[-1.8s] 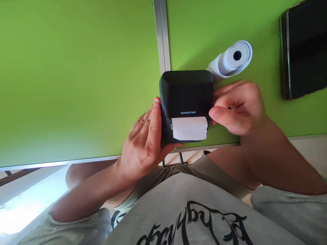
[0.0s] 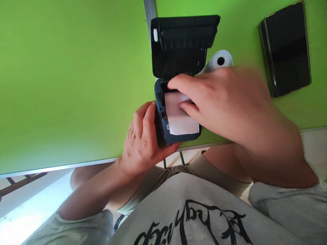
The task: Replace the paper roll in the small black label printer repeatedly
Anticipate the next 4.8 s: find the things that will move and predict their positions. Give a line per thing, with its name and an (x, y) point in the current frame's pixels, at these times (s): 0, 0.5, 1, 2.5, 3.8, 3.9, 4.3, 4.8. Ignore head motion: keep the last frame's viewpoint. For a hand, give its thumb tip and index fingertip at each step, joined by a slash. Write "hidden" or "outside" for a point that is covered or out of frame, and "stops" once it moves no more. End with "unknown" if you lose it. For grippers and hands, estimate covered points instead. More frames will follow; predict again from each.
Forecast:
thin paper roll with wide black core: (181, 109) (213, 84) (267, 43) (260, 48) stops
thick paper roll with narrow core: (220, 62) (220, 62) (220, 62) (220, 62) (223, 88) (224, 89) (225, 91) (224, 92)

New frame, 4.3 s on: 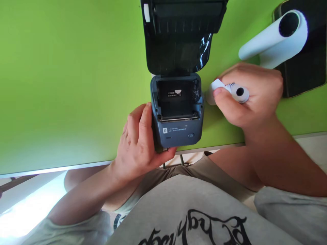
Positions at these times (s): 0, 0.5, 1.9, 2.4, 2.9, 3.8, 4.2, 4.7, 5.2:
small black label printer: (177, 109) (177, 109) (177, 109) (177, 109) (176, 110) (176, 111) (174, 109) (178, 108) (179, 101)
thick paper roll with narrow core: (231, 91) (230, 92) (228, 85) (234, 75) (193, 94) (176, 98) (175, 112) (181, 112) (181, 117)
left hand: (183, 153)/(153, 99) (183, 154)/(153, 99) (183, 154)/(154, 99) (183, 153)/(154, 100) (182, 152)/(154, 101) (180, 147)/(153, 102) (179, 148)/(150, 101) (166, 141)/(178, 128) (166, 140)/(177, 131)
right hand: (212, 88)/(220, 96) (206, 94)/(214, 94) (212, 94)/(210, 81) (213, 91)/(227, 46) (189, 102)/(184, 90) (182, 98)/(184, 104) (175, 129)/(182, 128) (220, 98)/(215, 78) (273, 64)/(236, 34)

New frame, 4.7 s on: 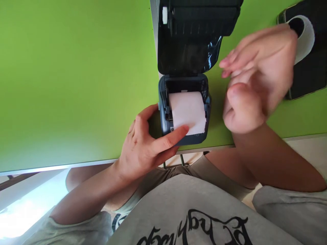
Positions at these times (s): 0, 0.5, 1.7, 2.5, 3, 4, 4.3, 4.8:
small black label printer: (184, 108) (187, 101) (185, 108) stops
left hand: (171, 140)/(185, 127) (170, 140)/(183, 130) (175, 142)/(173, 110) (182, 146)/(160, 101) (180, 144)/(160, 99) (179, 144)/(163, 101) (177, 143)/(163, 100) (182, 145)/(164, 99)
right hand: (230, 98)/(224, 79) (284, 66)/(249, 36) (185, 111)/(187, 83) (185, 110)/(185, 82) (187, 111)/(185, 84) (186, 109)/(184, 83) (184, 109)/(183, 81) (207, 111)/(197, 53)

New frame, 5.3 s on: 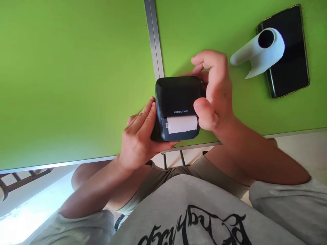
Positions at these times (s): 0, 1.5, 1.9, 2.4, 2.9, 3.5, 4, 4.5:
thick paper roll with narrow core: hidden (180, 107) (181, 109) (183, 101) (202, 91) (223, 79) stops
left hand: (179, 143)/(161, 99) (184, 150)/(157, 93) stops
right hand: (194, 109)/(187, 66) (168, 96)/(179, 88) (180, 103)/(185, 100) (186, 102)/(170, 83) unknown

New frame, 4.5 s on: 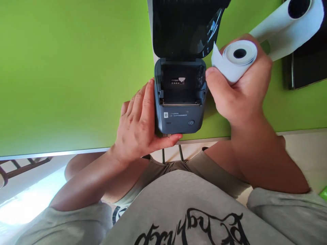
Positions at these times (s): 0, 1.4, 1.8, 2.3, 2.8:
small black label printer: (180, 94) (180, 93) (181, 93) (179, 89) (174, 89)
thick paper roll with narrow core: (236, 60) (234, 66) (233, 62) (232, 62) (223, 69)
left hand: (184, 143)/(156, 75) (186, 139)/(157, 76) (184, 140)/(158, 78) (183, 144)/(150, 79) (181, 143)/(146, 77)
right hand: (208, 73)/(222, 69) (203, 76)/(219, 82) (201, 75)/(213, 77) (205, 75)/(220, 78) (197, 77)/(214, 79)

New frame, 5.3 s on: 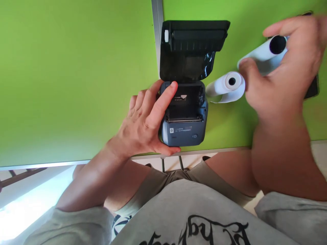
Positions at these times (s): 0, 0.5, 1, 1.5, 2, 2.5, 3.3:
small black label printer: (184, 111) (184, 110) (183, 109) (182, 109) (181, 105) stops
thin paper roll with wide black core: (266, 54) (237, 76) (190, 111) (191, 108) (184, 121) (185, 111) (185, 98)
left hand: (182, 156)/(173, 80) (181, 155)/(173, 79) (182, 158)/(170, 82) (183, 157)/(173, 85) (178, 131)/(184, 102) (179, 127)/(171, 87) (176, 123)/(167, 77)

